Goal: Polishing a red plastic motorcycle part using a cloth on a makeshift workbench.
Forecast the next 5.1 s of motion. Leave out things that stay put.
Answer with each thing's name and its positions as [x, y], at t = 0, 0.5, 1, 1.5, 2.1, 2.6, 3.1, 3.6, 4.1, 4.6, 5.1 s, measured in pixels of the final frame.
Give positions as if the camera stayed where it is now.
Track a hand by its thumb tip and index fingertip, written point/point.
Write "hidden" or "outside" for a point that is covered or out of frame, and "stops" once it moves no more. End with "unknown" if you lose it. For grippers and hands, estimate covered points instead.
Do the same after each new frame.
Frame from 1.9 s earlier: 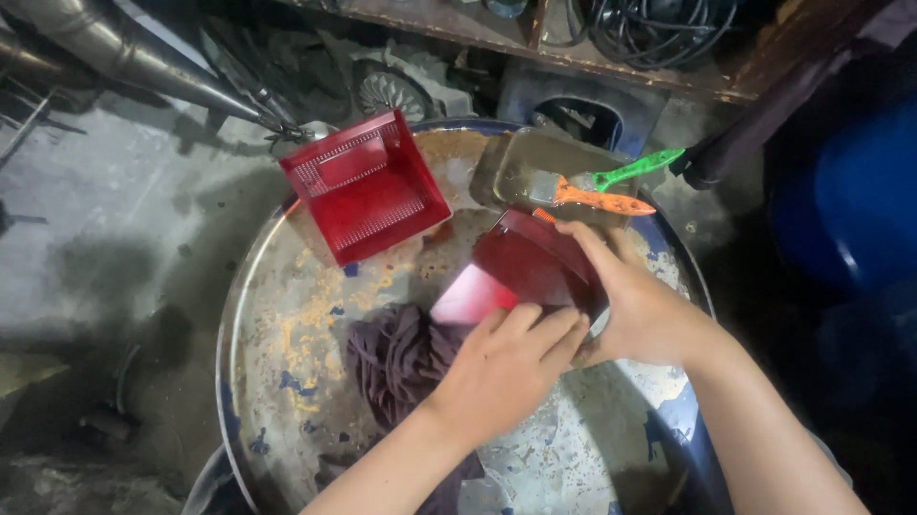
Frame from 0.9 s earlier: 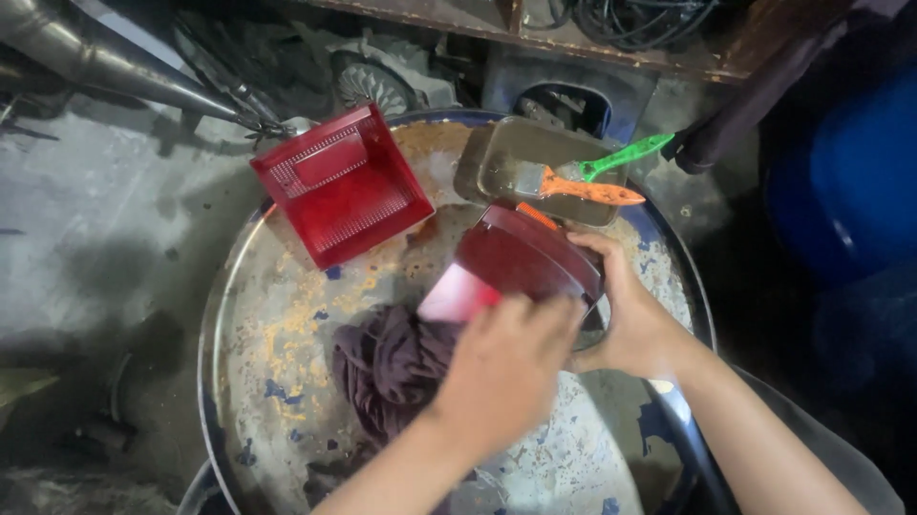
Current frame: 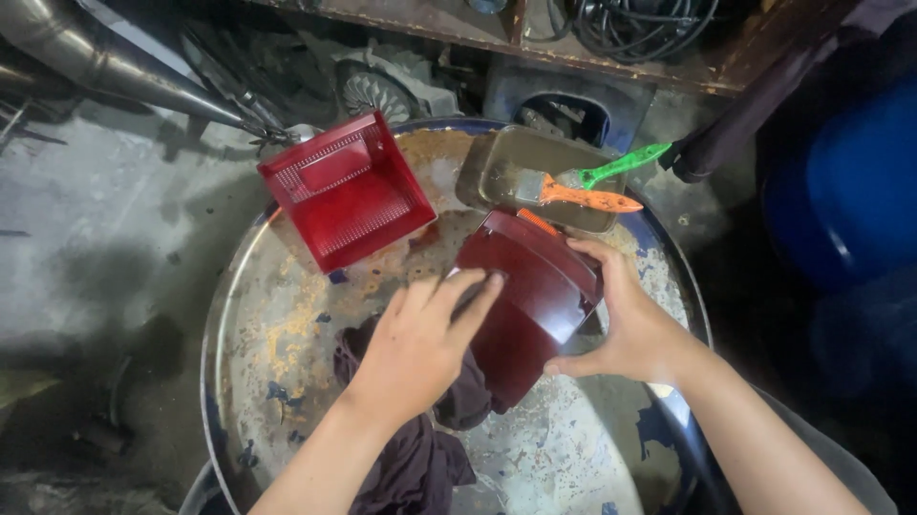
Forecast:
dark purple cloth: [423, 422] [421, 428] [417, 442] [408, 421] [404, 423] [413, 433] [392, 399] [385, 390] [380, 390] [383, 389] [398, 407]
left hand: [447, 315]/[493, 277] [422, 342]/[474, 312] [454, 349]/[453, 346] [462, 369]/[477, 364] [490, 378]/[460, 384] [452, 369]/[459, 372] [474, 381]/[482, 380] [476, 380]/[494, 369] [473, 376]/[493, 355] [486, 380]/[499, 373] [480, 372]/[479, 383]
right hand: [545, 369]/[569, 243] [546, 380]/[556, 229] [540, 378]/[549, 211] [531, 375]/[531, 224] stops

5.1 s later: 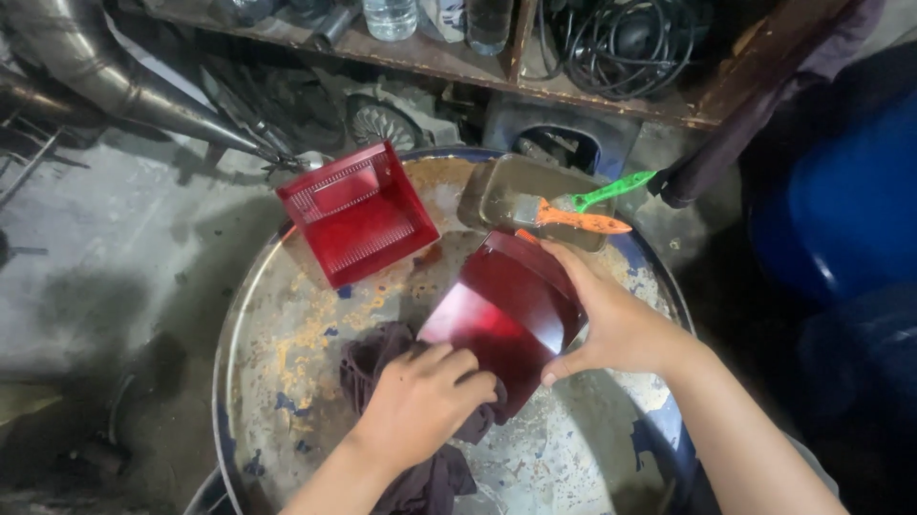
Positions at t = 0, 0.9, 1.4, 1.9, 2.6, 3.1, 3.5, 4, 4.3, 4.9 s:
dark purple cloth: [404, 415] [417, 438] [426, 423] [426, 431] [415, 415] [418, 417] [431, 436] [422, 433] [430, 442] [422, 433]
left hand: [482, 382]/[480, 392] [495, 404]/[465, 388] [455, 329]/[418, 333] [468, 360]/[444, 333] [521, 414]/[499, 309] [529, 425]/[497, 298] [486, 392]/[431, 260] [477, 385]/[409, 244] [501, 408]/[457, 275] [507, 412]/[459, 278]

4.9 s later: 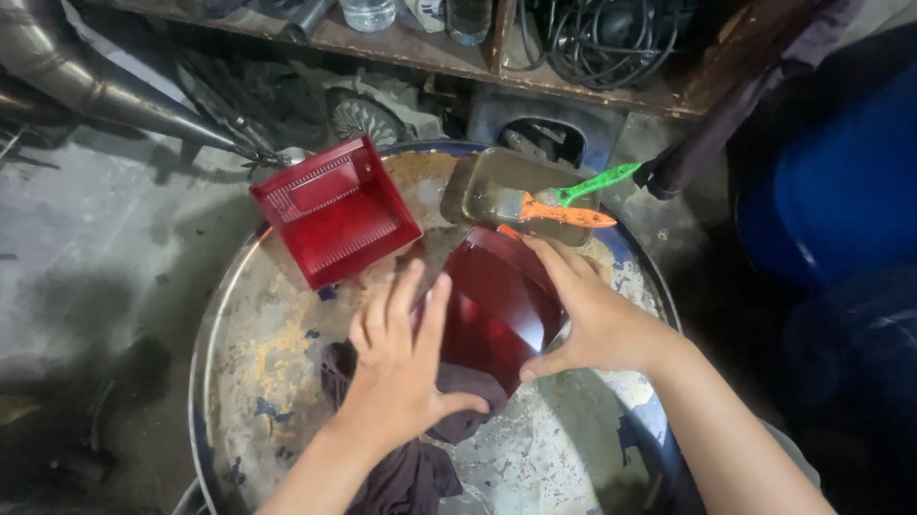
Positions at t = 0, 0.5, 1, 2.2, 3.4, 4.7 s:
dark purple cloth: [405, 436] [409, 432] [408, 415] [390, 413] [404, 430] [406, 430]
left hand: [492, 411]/[439, 277] [490, 410]/[442, 287] [494, 401]/[442, 302] [481, 376]/[491, 382] [471, 361]/[478, 357] [453, 334]/[463, 305]

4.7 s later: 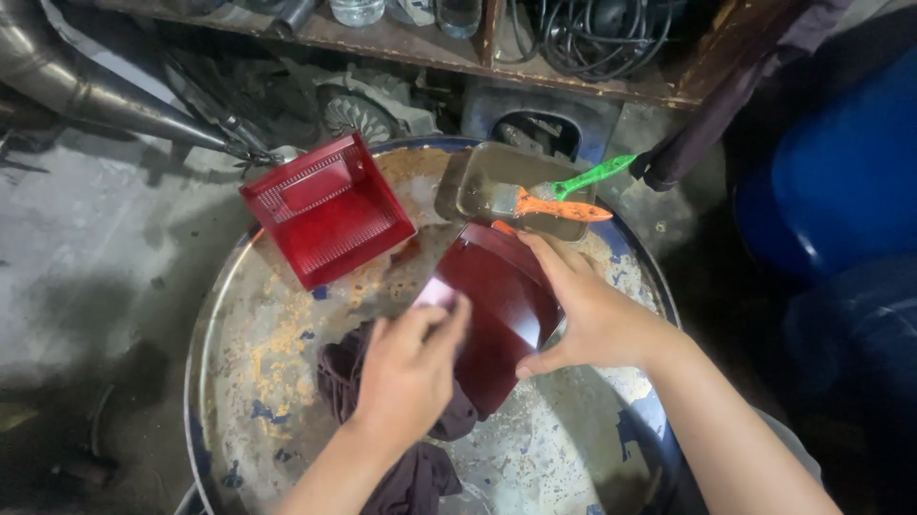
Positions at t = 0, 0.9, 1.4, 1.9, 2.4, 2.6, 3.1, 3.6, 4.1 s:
dark purple cloth: [405, 429] [413, 431] [416, 431] [398, 423] [412, 435] [377, 397] [373, 397] [371, 397] [373, 405]
left hand: [452, 332]/[461, 302] [436, 316]/[440, 286] [453, 325]/[457, 302] [475, 335]/[481, 325] [460, 309]/[464, 298] [521, 361]/[534, 353] [499, 363]/[505, 361] [498, 368]/[500, 361] [486, 376]/[493, 376]
right hand: [511, 378]/[514, 230] [507, 378]/[511, 231] [522, 388]/[517, 231] [526, 380]/[519, 234] [514, 379]/[512, 236] [526, 366]/[508, 236] [527, 381]/[516, 233] stops

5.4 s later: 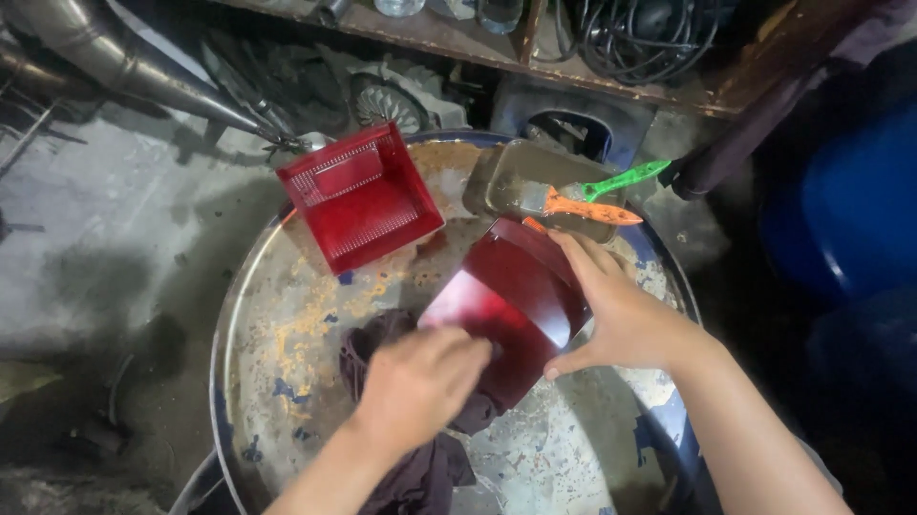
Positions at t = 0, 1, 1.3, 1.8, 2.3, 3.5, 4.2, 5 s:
dark purple cloth: [415, 425] [395, 402] [412, 433] [413, 432] [411, 432] [391, 389] [398, 406] [415, 426]
left hand: [479, 350]/[481, 357] [500, 396]/[505, 397] [459, 357]/[470, 355] [460, 371]/[481, 369] [454, 361]/[473, 359] [515, 378]/[496, 392] [483, 383]/[500, 378] [468, 351]/[450, 358]

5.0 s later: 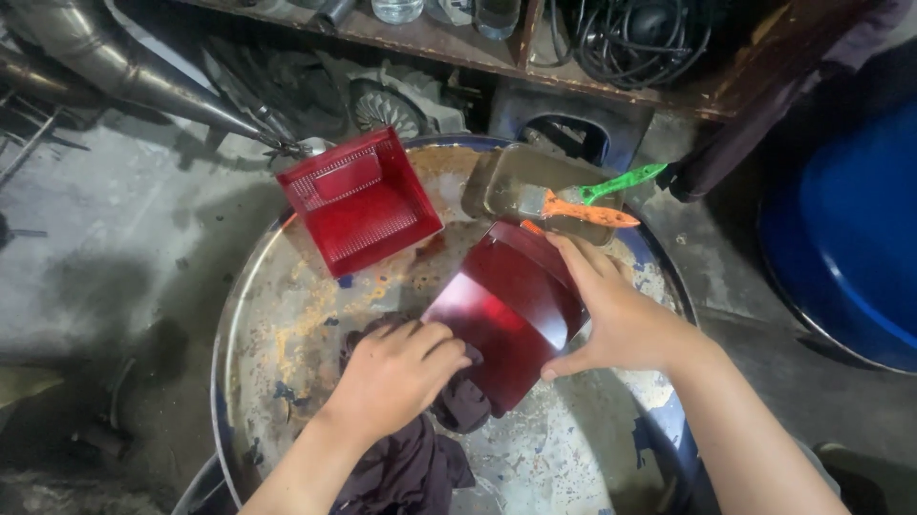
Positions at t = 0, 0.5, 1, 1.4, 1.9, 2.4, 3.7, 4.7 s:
dark purple cloth: [415, 429] [388, 392] [386, 384] [411, 432] [415, 436] [416, 436] [416, 438] [408, 459]
left hand: [468, 353]/[450, 361] [484, 383]/[506, 375] [501, 405]/[519, 403] [478, 384]/[493, 382] [467, 372]/[476, 370] [467, 353]/[475, 357] [471, 359]/[466, 364] [422, 385]/[449, 346]
right hand: [536, 382]/[540, 231] [536, 383]/[543, 229] [536, 382]/[540, 231] [535, 382]/[541, 231] [533, 382]/[541, 229] [534, 381]/[540, 230] [535, 384]/[542, 232] [536, 382]/[567, 248]

